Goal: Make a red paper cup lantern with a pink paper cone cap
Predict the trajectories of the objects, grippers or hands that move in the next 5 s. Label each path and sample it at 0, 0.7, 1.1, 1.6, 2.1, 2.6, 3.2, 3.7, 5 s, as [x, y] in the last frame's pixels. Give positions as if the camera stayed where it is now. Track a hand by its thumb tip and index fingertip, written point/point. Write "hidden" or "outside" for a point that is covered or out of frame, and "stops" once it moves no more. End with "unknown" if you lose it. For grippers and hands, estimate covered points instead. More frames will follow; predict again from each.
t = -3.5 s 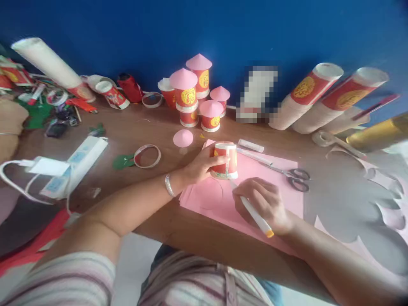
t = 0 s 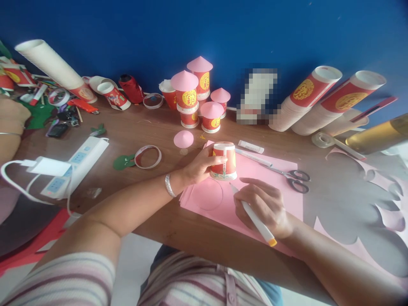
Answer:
white craft knife with orange end: [256, 220] [249, 219] [250, 221] [253, 218] [254, 215] [254, 211] [255, 211] [255, 216] [249, 219]
left hand: [229, 158]/[234, 148] [230, 155]/[233, 144] [236, 162]/[230, 154] [233, 159]/[230, 154] [231, 157]/[231, 153] [230, 158]/[231, 150] [229, 159]/[229, 149] [228, 158]/[231, 150] [231, 159]/[230, 146]

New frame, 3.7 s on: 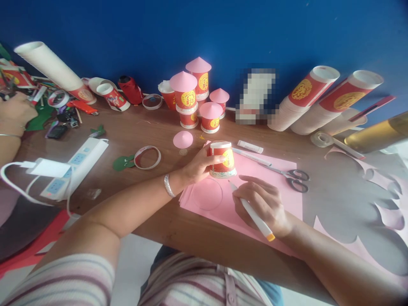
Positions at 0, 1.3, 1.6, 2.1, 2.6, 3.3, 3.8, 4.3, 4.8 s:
red paper cup with gold emblem: [222, 160] [223, 161] [224, 159] [224, 159] [222, 161] [222, 162] [228, 164] [230, 166] [234, 166]
white craft knife with orange end: [254, 216] [248, 219] [248, 219] [248, 219] [251, 222] [251, 221] [256, 218] [267, 203] [256, 205]
left hand: [227, 158]/[230, 150] [230, 159]/[229, 146] [227, 152]/[233, 149] [225, 153]/[232, 151] [232, 156]/[226, 155] [231, 157]/[231, 144] [230, 167]/[236, 150] [240, 177]/[239, 156] [245, 183]/[241, 163]
right hand: [240, 193]/[235, 200] [233, 198]/[230, 204] [234, 198]/[230, 204] [233, 198]/[230, 204] [234, 200]/[231, 205] [236, 198]/[232, 204] [238, 195]/[234, 199] [248, 182]/[248, 183] [240, 186]/[240, 187]

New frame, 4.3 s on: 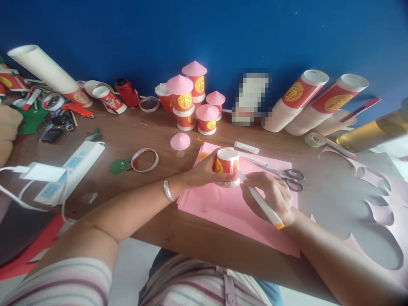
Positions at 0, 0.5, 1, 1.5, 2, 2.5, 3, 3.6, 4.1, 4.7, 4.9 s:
white craft knife with orange end: [263, 203] [252, 205] [248, 203] [255, 202] [259, 197] [259, 200] [259, 208] [259, 204] [254, 206] [254, 202] [253, 200]
left hand: [237, 178]/[235, 158] [241, 183]/[237, 164] [239, 185]/[237, 161] [239, 180]/[234, 164] [236, 178]/[235, 164] [236, 176]/[236, 167] [234, 172]/[233, 166] [234, 168]/[235, 163] [233, 171]/[234, 164] stops
right hand: [244, 183]/[244, 183] [237, 186]/[237, 188] [236, 186]/[234, 187] [243, 183]/[241, 186] [247, 179]/[244, 183] [245, 181]/[243, 186] [242, 186]/[241, 190] [242, 185]/[240, 185] [241, 188]/[238, 187] [242, 185]/[238, 184] [245, 185]/[237, 185]

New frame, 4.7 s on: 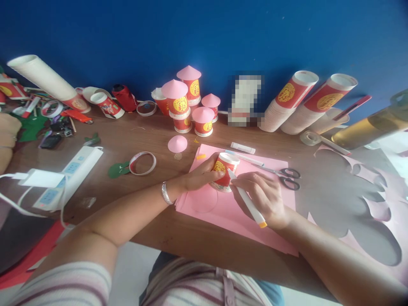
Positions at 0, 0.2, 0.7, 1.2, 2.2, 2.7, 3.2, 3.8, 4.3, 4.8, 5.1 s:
left hand: [227, 172]/[230, 161] [228, 173]/[230, 161] [224, 171]/[230, 159] [222, 170]/[226, 162] [216, 167]/[224, 160] [222, 173]/[227, 161] stops

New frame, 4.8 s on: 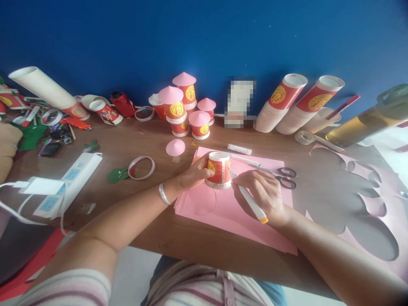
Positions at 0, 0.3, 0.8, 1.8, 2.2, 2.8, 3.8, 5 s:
white craft knife with orange end: [250, 200] [247, 203] [245, 200] [246, 208] [241, 219] [239, 223] [242, 213] [239, 200]
left hand: [216, 173]/[224, 160] [216, 173]/[224, 161] [217, 175]/[224, 160] [217, 174]/[223, 162] [218, 168]/[221, 165] [226, 176]/[221, 161] unknown
right hand: [238, 183]/[233, 186] [236, 185]/[230, 187] [236, 185]/[230, 185] [235, 189]/[229, 193] [227, 200]/[223, 204] [225, 206]/[222, 210] [228, 195]/[225, 199] [229, 187]/[222, 183]

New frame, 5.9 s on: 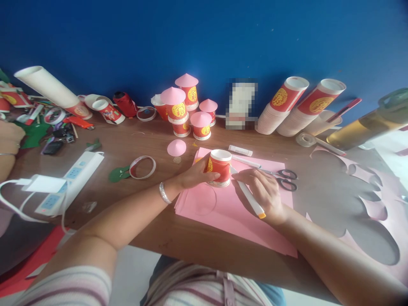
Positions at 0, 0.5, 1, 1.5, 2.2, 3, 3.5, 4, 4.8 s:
white craft knife with orange end: [249, 196] [249, 194] [247, 199] [243, 208] [241, 203] [238, 204] [238, 205] [240, 204] [246, 197]
left hand: [224, 177]/[229, 164] [221, 176]/[229, 165] [219, 173]/[227, 161] [220, 172]/[225, 163] [231, 184]/[228, 162] [232, 187]/[228, 161] [231, 184]/[227, 163] [229, 180]/[226, 163] [225, 176]/[225, 163]
right hand: [241, 182]/[230, 178] [242, 181]/[230, 175] [237, 184]/[231, 184] [230, 191]/[226, 190] [232, 188]/[224, 184] [233, 191]/[221, 184] [232, 194]/[222, 186] [235, 192]/[223, 185] [242, 187]/[228, 179]

